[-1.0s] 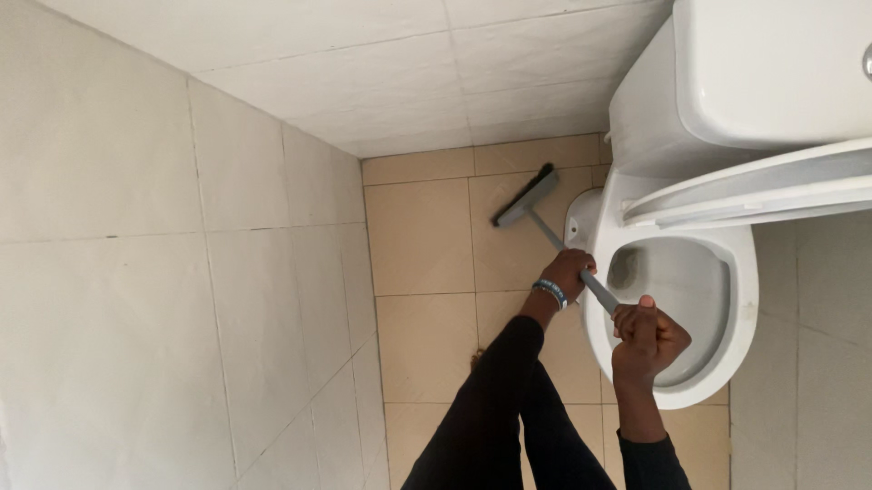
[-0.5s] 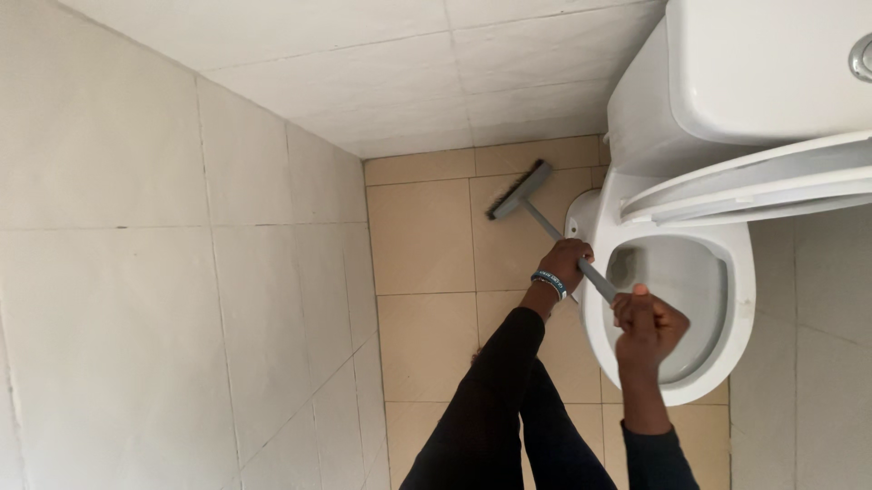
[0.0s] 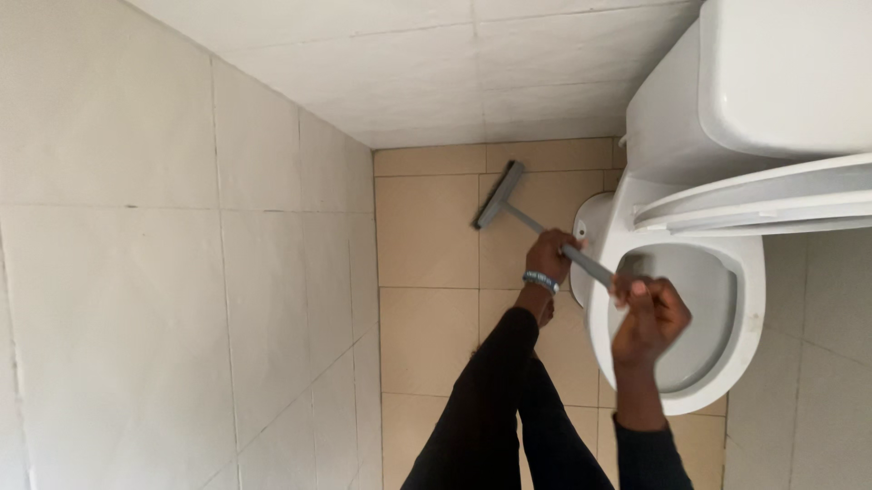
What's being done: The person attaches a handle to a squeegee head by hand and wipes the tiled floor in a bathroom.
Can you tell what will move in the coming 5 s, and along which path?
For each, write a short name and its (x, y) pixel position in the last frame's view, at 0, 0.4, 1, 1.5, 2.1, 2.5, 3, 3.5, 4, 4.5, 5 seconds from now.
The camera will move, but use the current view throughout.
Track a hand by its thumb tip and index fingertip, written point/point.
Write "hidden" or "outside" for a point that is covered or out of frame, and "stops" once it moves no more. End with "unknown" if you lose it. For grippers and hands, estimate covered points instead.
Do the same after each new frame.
grey long-handled squeegee brush: (535, 227) (497, 227) (508, 238) (511, 231) (511, 207) (513, 206) (485, 206) (498, 203) (478, 185) (456, 178) (448, 169)
left hand: (578, 245)/(578, 245) (551, 238)/(544, 245) (558, 246)/(555, 247) (558, 240)/(559, 237) (557, 211)/(557, 211) (556, 206)/(553, 210) (529, 206)/(527, 210) (535, 219)/(536, 221) (522, 192)/(518, 198) (500, 184)/(497, 191) (494, 176)/(489, 183)
right hand: (641, 283)/(631, 311) (621, 244)/(595, 271) (628, 254)/(609, 284) (622, 232)/(615, 264) (603, 212)/(604, 244) (584, 222)/(593, 241) (566, 233)/(563, 235) (558, 271)/(551, 271) (532, 241)/(529, 242) (509, 240)/(504, 240) (498, 223)/(496, 225)

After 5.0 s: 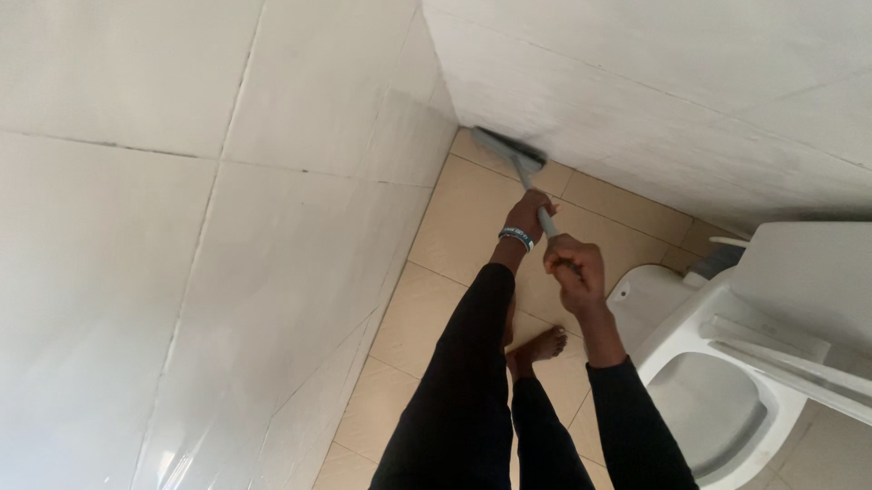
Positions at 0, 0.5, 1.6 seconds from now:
grey long-handled squeegee brush: (526, 182) (503, 193) (486, 207)
left hand: (555, 206)/(545, 210) (541, 212)/(531, 219) (521, 215)/(521, 209)
right hand: (561, 268)/(557, 268) (565, 264)/(556, 263) (559, 252)/(542, 258)

